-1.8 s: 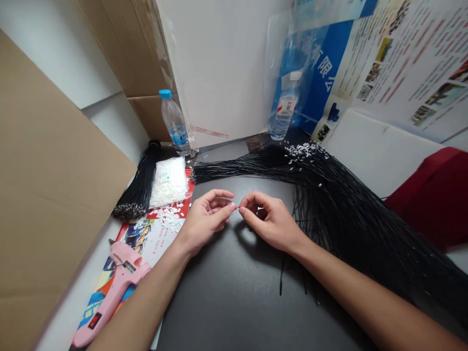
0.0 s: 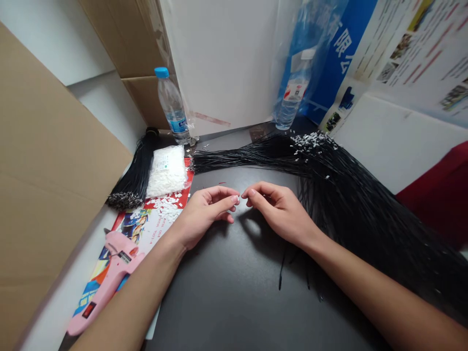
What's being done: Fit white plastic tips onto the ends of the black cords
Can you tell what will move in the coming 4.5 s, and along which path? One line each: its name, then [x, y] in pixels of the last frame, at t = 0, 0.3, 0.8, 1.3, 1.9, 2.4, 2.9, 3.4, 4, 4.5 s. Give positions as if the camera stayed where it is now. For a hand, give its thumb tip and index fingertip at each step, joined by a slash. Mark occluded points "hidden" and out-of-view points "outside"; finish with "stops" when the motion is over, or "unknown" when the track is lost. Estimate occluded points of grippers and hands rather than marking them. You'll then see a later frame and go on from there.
thin black cord: [246, 198] [245, 198] [258, 200] [261, 203] [260, 202] [260, 205] [257, 208] [264, 204] stops
right hand: [247, 191]/[245, 203] [245, 195]/[242, 202] [242, 198]/[244, 207] [240, 199]/[247, 213] [242, 199]/[243, 205] [242, 200]/[243, 206] [240, 206]/[239, 209] [245, 202]/[244, 206] stops

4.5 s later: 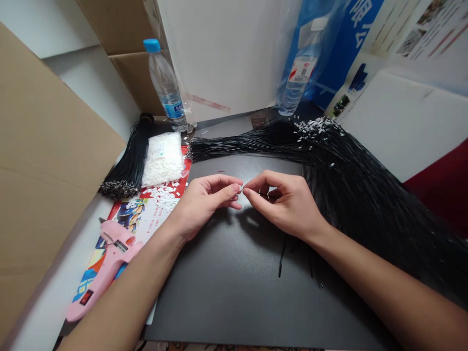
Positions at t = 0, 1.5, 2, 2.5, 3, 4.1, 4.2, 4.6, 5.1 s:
thin black cord: [266, 193] [258, 199] stops
left hand: [248, 186]/[244, 187] [245, 189]/[245, 194] [248, 191]/[246, 197] [247, 190]/[246, 195] [247, 188]/[246, 194] [246, 184]/[244, 188] stops
right hand: [246, 191]/[246, 197] [251, 190]/[245, 195] [249, 194]/[243, 198] [250, 194]/[242, 198] [247, 192]/[243, 196] [242, 199]/[241, 181] [243, 196]/[244, 184] [248, 192]/[248, 198] [244, 193]/[241, 196]

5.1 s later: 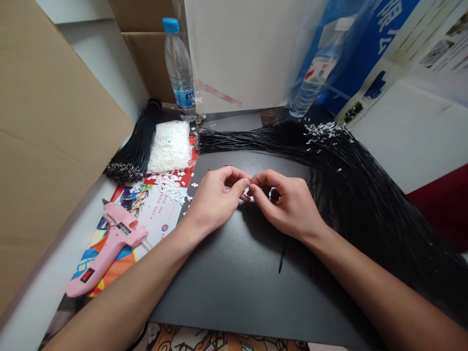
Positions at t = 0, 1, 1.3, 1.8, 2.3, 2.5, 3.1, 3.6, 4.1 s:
thin black cord: [267, 192] [255, 181] [253, 182] [254, 179] [254, 180] [253, 180] [252, 182] [255, 183] [256, 182]
left hand: [253, 179]/[250, 183] [252, 182]/[252, 185] [251, 182]/[251, 185] [253, 178]/[252, 181] [254, 183]/[253, 185] [255, 182]/[253, 184] [254, 174]/[247, 197] [252, 181]/[251, 194] [250, 177]/[248, 192]
right hand: [253, 188]/[250, 191] [253, 190]/[253, 200] [250, 189]/[251, 199] [253, 187]/[253, 195] [252, 188]/[252, 198] [252, 187]/[252, 196] [258, 185]/[256, 196] [255, 187]/[260, 200] [256, 186]/[262, 196]

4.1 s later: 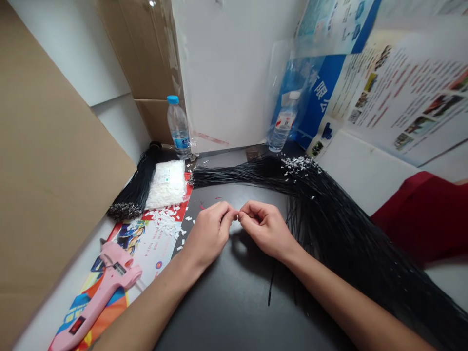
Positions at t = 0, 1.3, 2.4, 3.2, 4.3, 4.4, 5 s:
thin black cord: [240, 214] [251, 219] [252, 216] [251, 219] [256, 216] stops
left hand: [235, 210]/[234, 224] [235, 215]/[238, 221] [241, 207]/[236, 215] [241, 213]/[240, 220] [245, 210]/[241, 211] stops

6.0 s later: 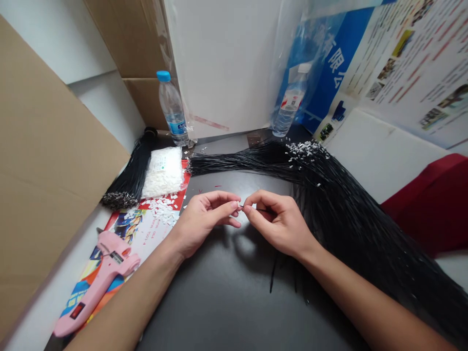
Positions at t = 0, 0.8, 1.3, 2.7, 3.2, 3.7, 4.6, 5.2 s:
thin black cord: [258, 210] [255, 210] [254, 211] [248, 213] [247, 207] [249, 203] [251, 209] [255, 212]
left hand: [243, 204]/[242, 203] [244, 206]/[243, 205] [242, 204]/[240, 203] [249, 213]/[250, 214] [248, 208]/[246, 208] [246, 204]/[241, 204] [245, 202]/[239, 202] [247, 205]/[243, 205]
right hand: [245, 208]/[244, 215] [244, 210]/[242, 211] [246, 209]/[240, 211] [249, 219]/[260, 226] [245, 210]/[252, 220] [242, 212]/[242, 209] [243, 208]/[241, 207] [243, 212]/[245, 216]

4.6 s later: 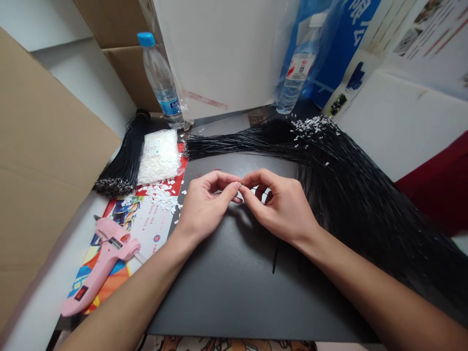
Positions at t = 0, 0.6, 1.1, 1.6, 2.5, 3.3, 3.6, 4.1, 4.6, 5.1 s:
thin black cord: hidden hidden hidden hidden [257, 155] [256, 138] [280, 142] [276, 142] stops
white plastic tip: hidden hidden hidden hidden hidden hidden [212, 135] [224, 148] stops
left hand: [246, 183]/[240, 183] [249, 186]/[244, 187] [246, 184]/[243, 184] [223, 189]/[224, 182] [190, 189]/[198, 193] [200, 110]/[202, 113] [215, 132]/[212, 132] [226, 143]/[221, 144] [231, 147]/[226, 151] [228, 144]/[224, 152]
right hand: [244, 189]/[241, 189] [244, 193]/[246, 198] [243, 192]/[241, 196] unknown

